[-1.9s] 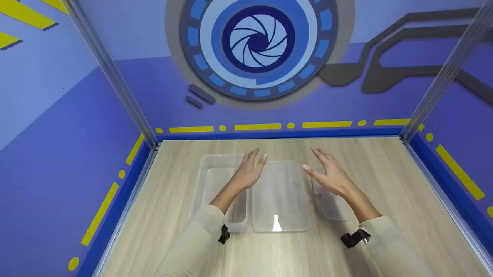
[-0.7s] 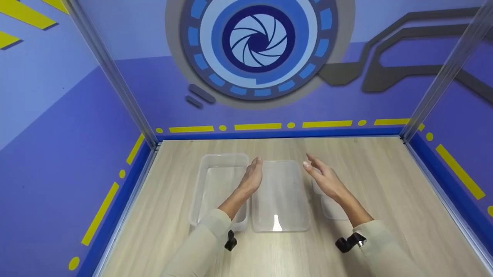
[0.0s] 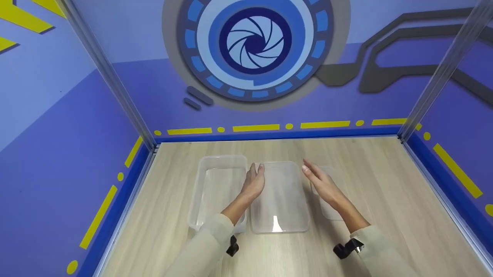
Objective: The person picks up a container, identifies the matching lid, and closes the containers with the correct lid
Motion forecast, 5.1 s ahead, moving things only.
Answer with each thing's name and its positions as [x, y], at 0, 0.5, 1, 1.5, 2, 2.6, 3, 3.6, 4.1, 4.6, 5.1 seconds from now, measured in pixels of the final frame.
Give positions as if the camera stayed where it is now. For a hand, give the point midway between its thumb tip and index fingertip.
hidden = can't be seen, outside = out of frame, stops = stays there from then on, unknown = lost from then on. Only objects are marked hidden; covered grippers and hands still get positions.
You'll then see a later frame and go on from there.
large translucent rectangular plastic lid: [279, 196] [279, 196] [279, 196] [278, 196] [278, 196] [279, 196] [279, 195] [279, 195] [281, 194] [282, 190] [283, 180]
right hand: [307, 167] [303, 171] [303, 174] [301, 176] [299, 181] [301, 181] unknown

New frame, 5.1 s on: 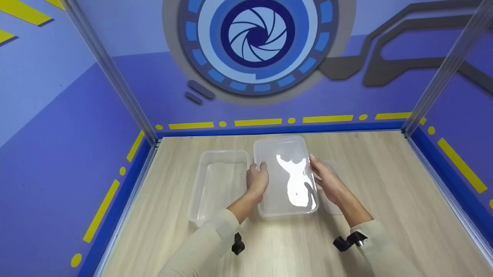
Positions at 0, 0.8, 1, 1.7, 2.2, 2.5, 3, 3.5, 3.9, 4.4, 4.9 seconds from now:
large translucent rectangular plastic lid: [285, 175] [284, 167] [285, 166] [284, 165] [284, 164] [285, 163] [285, 162] [285, 160] [285, 156] stops
left hand: [261, 165] [262, 161] [261, 163] [260, 159] [255, 157] stops
right hand: [313, 160] [317, 157] [318, 157] [317, 157] [316, 158] [318, 157] [321, 158] [320, 156] stops

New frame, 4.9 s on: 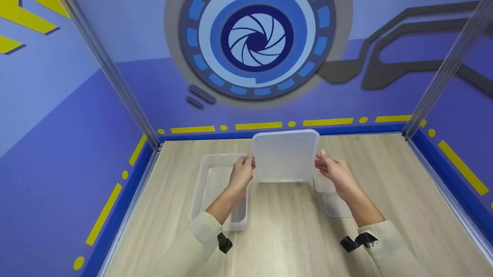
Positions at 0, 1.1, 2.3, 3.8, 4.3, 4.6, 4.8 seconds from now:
large translucent rectangular plastic lid: [285, 157] [284, 157] [285, 167] [278, 173] [270, 171] [266, 172] [263, 172]
left hand: [255, 160] [254, 161] [255, 169] [252, 168] [245, 168] [242, 167] [238, 167]
right hand: [322, 157] [320, 160] [318, 167] [310, 174] [303, 174] [299, 174] [296, 175]

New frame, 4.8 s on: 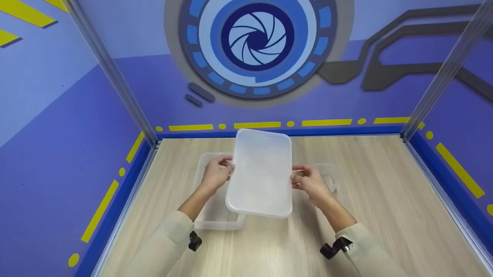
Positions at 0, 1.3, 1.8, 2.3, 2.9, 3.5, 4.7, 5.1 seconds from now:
large translucent rectangular plastic lid: [261, 172] [243, 176] [240, 174] [236, 171] [231, 171] [226, 173] [219, 179] [217, 180]
left hand: [236, 166] [218, 171] [215, 169] [211, 167] [205, 168] [201, 169] [195, 177] [193, 180]
right hand: [294, 175] [275, 178] [273, 175] [269, 172] [263, 172] [259, 174] [250, 178] [248, 179]

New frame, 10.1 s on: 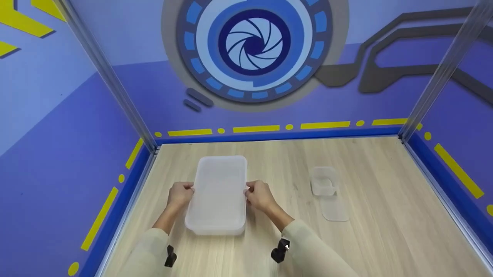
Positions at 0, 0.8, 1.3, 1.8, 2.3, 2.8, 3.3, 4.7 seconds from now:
left hand: [196, 190] [196, 190] [199, 182] [235, 179] [249, 165] [253, 161] [257, 161] [269, 167]
right hand: [248, 190] [248, 189] [249, 191] [254, 193] [272, 181] [294, 170] [304, 166] [318, 166]

